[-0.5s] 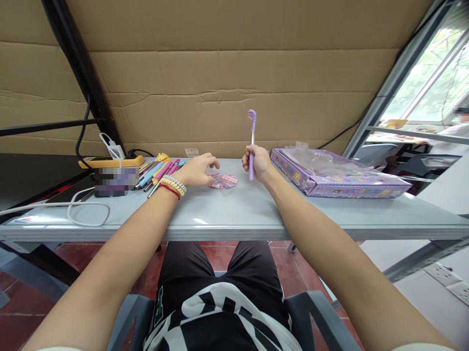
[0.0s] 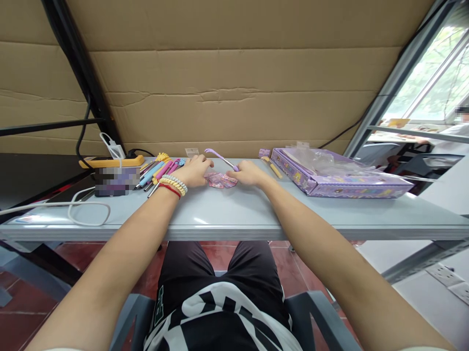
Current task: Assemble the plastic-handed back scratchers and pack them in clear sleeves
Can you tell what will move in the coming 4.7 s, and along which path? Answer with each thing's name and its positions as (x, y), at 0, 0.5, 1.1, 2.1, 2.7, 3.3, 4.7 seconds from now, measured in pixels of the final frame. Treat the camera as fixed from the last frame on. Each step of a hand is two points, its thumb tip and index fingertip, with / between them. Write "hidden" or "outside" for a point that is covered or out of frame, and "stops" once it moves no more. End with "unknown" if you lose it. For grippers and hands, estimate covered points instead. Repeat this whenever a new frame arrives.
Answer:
purple back scratcher: (229, 164) (229, 168) (239, 150) (241, 144) (229, 160) (225, 163) (196, 152)
clear plastic sleeve: (210, 173) (212, 175) (211, 165) (184, 134) (149, 132) (166, 130) (179, 139)
left hand: (206, 181)/(211, 168) (209, 183)/(211, 179) (211, 169)/(214, 171) (219, 163)/(221, 145) (194, 135)/(189, 138) (210, 140)/(204, 144) (205, 139)/(202, 145)
right hand: (228, 175)/(239, 179) (224, 185)/(234, 185) (230, 174)/(240, 164) (226, 169)/(243, 163) (231, 171)/(245, 171) (229, 174)/(235, 170) (225, 172)/(225, 160)

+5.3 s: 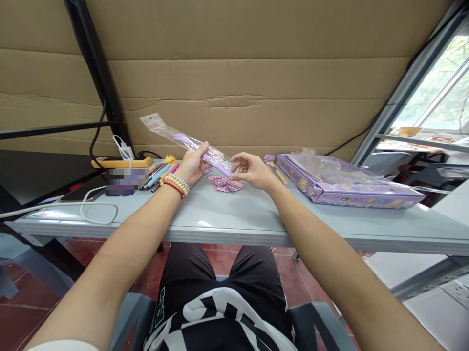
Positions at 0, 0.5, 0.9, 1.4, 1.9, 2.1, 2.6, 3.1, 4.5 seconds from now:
purple back scratcher: (204, 156) (203, 150) (205, 149) (214, 149) (204, 147) (205, 146) (220, 146) (227, 148) (231, 159)
clear plastic sleeve: (189, 144) (193, 138) (203, 144) (213, 145) (203, 144) (204, 144) (219, 140) (226, 141) (231, 154)
left hand: (211, 141)/(208, 149) (222, 151)/(221, 156) (230, 162)/(229, 167) (227, 162)/(224, 158) (219, 154)/(214, 154) (218, 155)/(214, 155) (231, 164)/(229, 158) (233, 178)/(233, 163) (238, 182)/(237, 176)
right hand: (228, 181)/(231, 163) (227, 181)/(232, 159) (229, 181)/(226, 160) (231, 177)/(228, 161) (227, 181)/(226, 161) (226, 181)/(225, 171) (226, 174)/(232, 174) stops

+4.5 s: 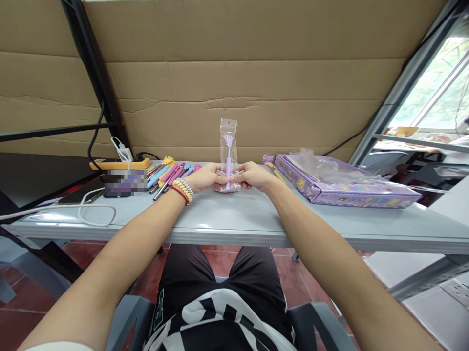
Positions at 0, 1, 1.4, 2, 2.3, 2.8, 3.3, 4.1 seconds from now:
purple back scratcher: (229, 160) (226, 171) (227, 170) (215, 148) (218, 144) (221, 149) (221, 149) (224, 152)
clear plastic sleeve: (229, 155) (224, 166) (226, 165) (215, 142) (220, 136) (226, 141) (226, 141) (230, 144)
small purple label card: hidden hidden hidden hidden hidden hidden (221, 180) (252, 151)
left hand: (237, 183)/(235, 177) (233, 181)/(231, 187) (237, 179)/(232, 184) (219, 171)/(215, 165) (214, 169)/(212, 163) (213, 170)/(213, 165) stops
right hand: (227, 181)/(231, 176) (222, 184)/(238, 187) (221, 188)/(235, 189) (236, 177)/(235, 176) (232, 187)/(237, 188) (229, 183)/(232, 177) (215, 186)/(223, 181) (247, 159)/(252, 156)

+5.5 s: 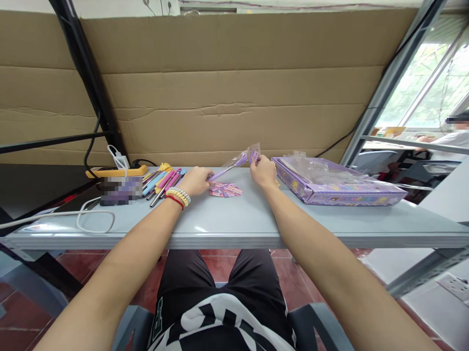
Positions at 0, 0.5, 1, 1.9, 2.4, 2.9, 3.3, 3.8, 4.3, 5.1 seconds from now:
purple back scratcher: (227, 169) (228, 171) (229, 172) (227, 169) (226, 168) (226, 169) (226, 169) (235, 171) (217, 153) (227, 158)
clear plastic sleeve: (234, 164) (235, 166) (237, 167) (233, 165) (233, 163) (233, 164) (233, 164) (239, 168) (217, 146) (225, 152)
small purple label card: (254, 155) (257, 154) (261, 155) (265, 155) (264, 156) (256, 158) (255, 155) (264, 153) (222, 108) (218, 122)
left hand: (211, 183)/(213, 181) (212, 183)/(214, 181) (211, 184)/(215, 181) (207, 181)/(210, 175) (207, 181)/(210, 176) (207, 181)/(210, 176) (208, 181)/(211, 177) (219, 187)/(220, 186) (224, 175)/(217, 171) (228, 171)/(234, 175)
right hand: (254, 161)/(253, 164) (261, 161)/(261, 162) (263, 159)/(263, 160) (265, 159)/(271, 153) (262, 160)/(269, 153) (258, 161)/(255, 160) (254, 161)/(258, 156) (261, 156)/(264, 153) (219, 190)/(221, 184) (227, 181)/(238, 183)

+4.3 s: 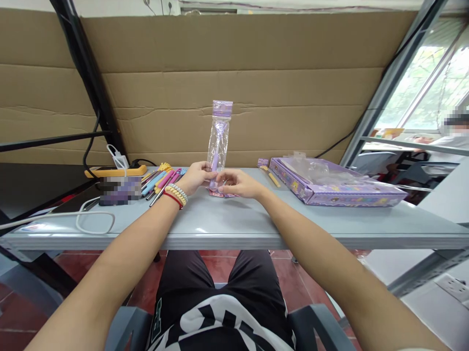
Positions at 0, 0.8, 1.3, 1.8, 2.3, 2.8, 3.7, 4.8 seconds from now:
purple back scratcher: (218, 153) (228, 158) (262, 169) (257, 172) (257, 173) (254, 176) stops
clear plastic sleeve: (218, 146) (225, 152) (262, 168) (257, 173) (257, 174) (254, 176) stops
small purple label card: (223, 108) (219, 122) (258, 159) (252, 163) stops
left hand: (225, 176)/(217, 172) (229, 171)/(234, 175) (226, 178)/(223, 178) (226, 182)/(223, 183) (216, 182)/(215, 181) (214, 185)/(214, 185) (206, 187)/(213, 186) (209, 183)/(216, 184)
right hand: (219, 190)/(221, 184) (227, 181)/(239, 183) (261, 178)/(265, 177) (258, 184)/(265, 178) (254, 181)/(265, 174) (231, 194)/(234, 192) (236, 194)/(240, 192) (308, 163)/(312, 164)

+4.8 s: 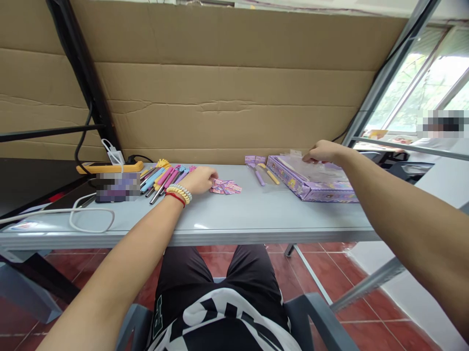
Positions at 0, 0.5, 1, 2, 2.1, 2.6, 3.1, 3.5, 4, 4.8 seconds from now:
clear plastic sleeve: (308, 161) (296, 137) (232, 167) (229, 163) (231, 163) (236, 172) (236, 183) stops
pink back scratcher: (166, 175) (166, 175) (166, 175) (166, 175) (166, 175) (166, 175) (166, 175) (184, 173) (186, 167) (226, 160)
left hand: (210, 179)/(216, 181) (216, 177)/(217, 175) (211, 155)/(206, 157) (225, 176)/(223, 172) (226, 177)/(222, 179) (198, 172)/(196, 172) (188, 171)/(179, 172) (189, 171)/(181, 171) (195, 167)/(203, 158) (217, 161)/(216, 161)
right hand: (305, 161)/(309, 162) (306, 95)/(298, 101) (202, 187)/(199, 190) (224, 169)/(231, 172) (228, 168)/(234, 170) (236, 173)/(237, 175) (233, 173)/(237, 173) (231, 174)/(236, 175) (232, 172)/(237, 171) (228, 158)/(226, 162)

